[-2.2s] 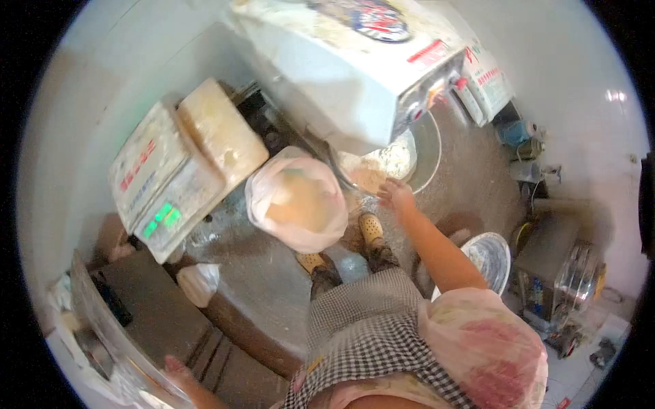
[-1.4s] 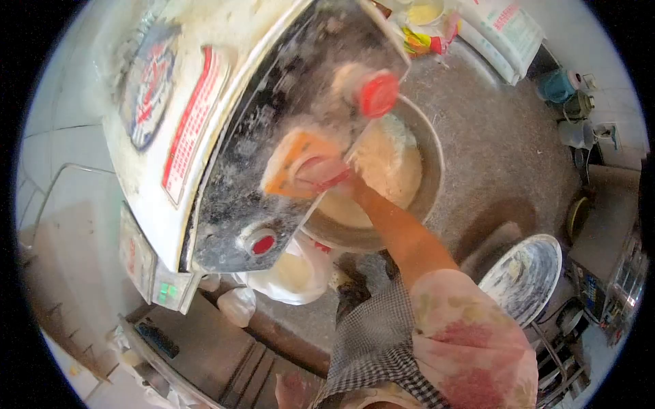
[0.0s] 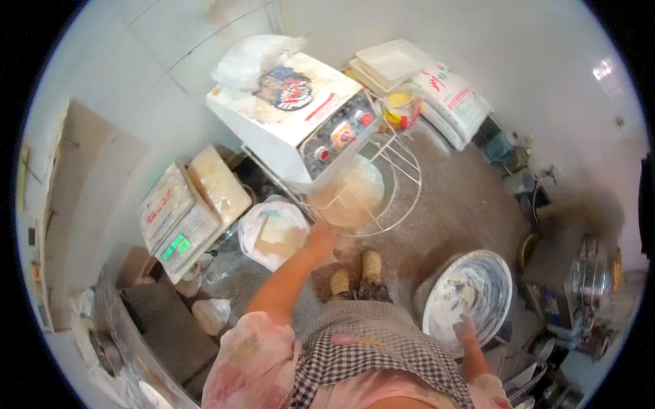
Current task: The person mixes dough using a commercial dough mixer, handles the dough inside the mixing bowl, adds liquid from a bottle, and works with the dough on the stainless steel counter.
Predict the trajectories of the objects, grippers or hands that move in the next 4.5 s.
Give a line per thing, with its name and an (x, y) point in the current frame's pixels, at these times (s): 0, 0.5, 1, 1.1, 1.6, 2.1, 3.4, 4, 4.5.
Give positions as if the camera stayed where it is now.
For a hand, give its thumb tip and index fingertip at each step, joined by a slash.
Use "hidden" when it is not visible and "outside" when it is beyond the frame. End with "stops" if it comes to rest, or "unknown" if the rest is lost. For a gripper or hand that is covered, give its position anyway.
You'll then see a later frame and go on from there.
wire mixer bowl guard: (381, 189) (365, 187) stops
stainless steel trolley: (517, 376) (517, 376) (517, 376) (517, 376) (517, 376) (517, 376) (492, 402) outside outside
left hand: (335, 239)/(334, 236) (326, 150)/(317, 118) (319, 150)/(313, 117) (316, 148)/(311, 116) (330, 155)/(309, 119) (354, 197)/(349, 161) (415, 331)/(426, 317) (426, 355)/(423, 349) (462, 365)/(463, 360)
right hand: (454, 326)/(458, 319) (442, 363)/(448, 359) (431, 381)/(434, 379) (433, 381)/(437, 379) (442, 383)/(445, 382) (447, 376)/(446, 376) (499, 398)/(503, 403) outside outside

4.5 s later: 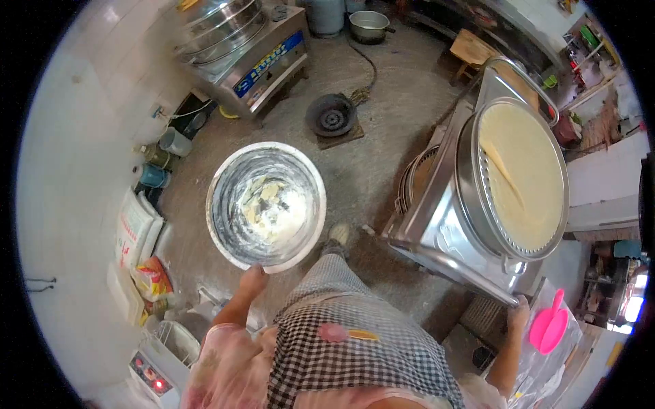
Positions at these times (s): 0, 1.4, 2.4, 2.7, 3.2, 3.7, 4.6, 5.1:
stainless steel trolley: (455, 199) outside stops
left hand: (264, 274)/(260, 272) (346, 86)/(341, 96) (354, 42)/(351, 48) (403, 35)/(397, 38) (421, 33)/(415, 35) (418, 34)/(417, 42) (396, 37)/(398, 40) (386, 6)/(385, 11)
right hand: (514, 305)/(518, 295) (526, 49)/(527, 47) (430, 13)/(429, 14) (416, 9)/(415, 9) (416, 15)/(413, 17) (411, 11)/(408, 10) (433, 19)/(430, 19) outside

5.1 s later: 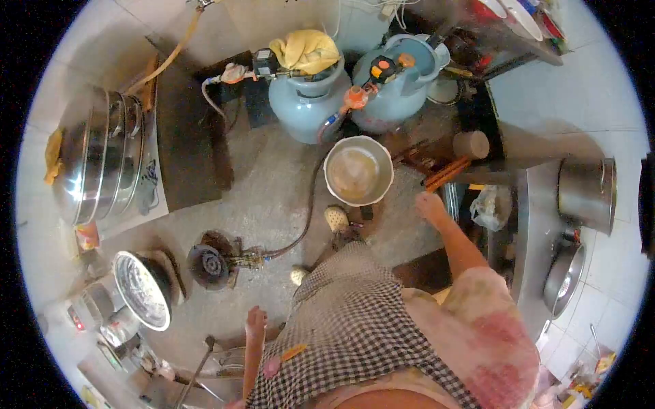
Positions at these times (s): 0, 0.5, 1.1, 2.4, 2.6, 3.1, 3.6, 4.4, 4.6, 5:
small purple lighter: hidden hidden hidden (362, 222) (359, 225) (385, 214) (492, 243) hidden hidden hidden
left hand: (260, 311)/(259, 307) (250, 308)/(251, 304) (331, 370)/(332, 368) (324, 365)/(326, 365) (318, 365)/(325, 364) (297, 338)/(298, 338) (274, 324)/(275, 322) (312, 382)/(309, 379) (343, 381)/(344, 379) (299, 394)/(301, 389)
right hand: (416, 203)/(416, 205) (409, 248)/(407, 250) (327, 189)/(328, 185) (363, 223)/(367, 216) (357, 229)/(361, 226) (385, 215)/(387, 215) (488, 239)/(486, 238) (397, 205)/(399, 205) (362, 187)/(362, 184) (276, 283)/(280, 281)

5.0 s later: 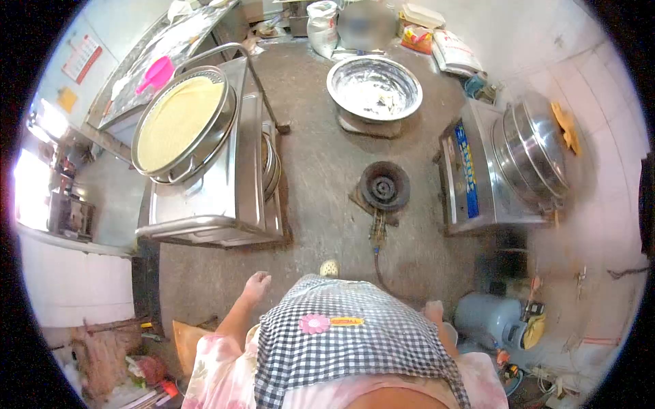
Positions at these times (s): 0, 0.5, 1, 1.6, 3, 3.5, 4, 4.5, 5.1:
stainless steel trolley: (220, 164) (220, 164) (220, 164) (235, 68) (236, 50) (219, 189) (219, 189) hidden hidden
scraper with wooden handle: hidden hidden (190, 42) (190, 42) (190, 42) (190, 42) (199, 36) outside outside
left hand: (270, 277)/(270, 277) (274, 213)/(272, 211) (272, 115)/(270, 113) (241, 36)/(238, 31) (237, 38)/(230, 46) (214, 32)/(212, 32) (204, 29)/(201, 29) outside outside
right hand: (427, 303)/(427, 306) (423, 237)/(427, 238) (412, 159)/(413, 160) (394, 150)/(396, 158) (372, 63)/(371, 66) (333, 32)/(334, 35) (319, 19)/(320, 22) outside outside

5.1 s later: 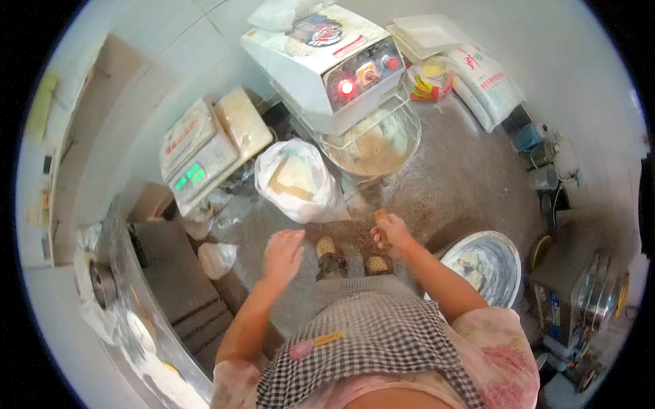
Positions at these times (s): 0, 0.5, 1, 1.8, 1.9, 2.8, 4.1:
scraper with wooden handle: (382, 225) (395, 156) (399, 152) (394, 146) (388, 154) (380, 147) (400, 155)
left hand: (301, 250)/(302, 234) (302, 78)/(307, 65) (341, 59)/(343, 52) stops
right hand: (380, 217)/(378, 222) (386, 158)/(387, 158) (392, 150)/(393, 150) (389, 144)/(394, 143) (387, 152)/(392, 148) (378, 156)/(380, 157) (392, 155)/(399, 153)

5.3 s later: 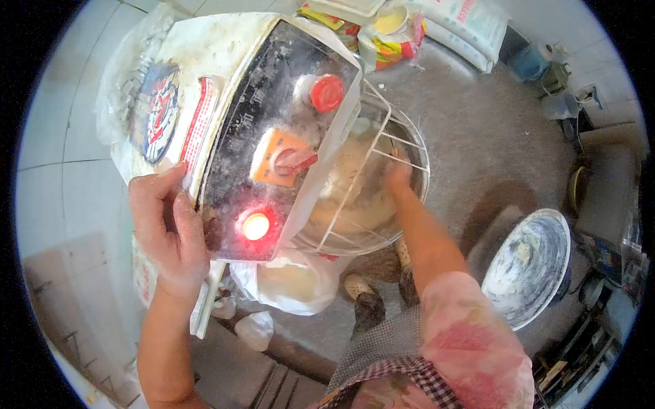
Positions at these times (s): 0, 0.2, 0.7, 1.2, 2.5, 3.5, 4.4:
right hand: (386, 159)/(393, 155) (361, 137)/(365, 133) (381, 151)/(384, 150) (374, 142)/(378, 138) (385, 164)/(392, 158) (373, 145)/(378, 141) (367, 147)/(370, 147)

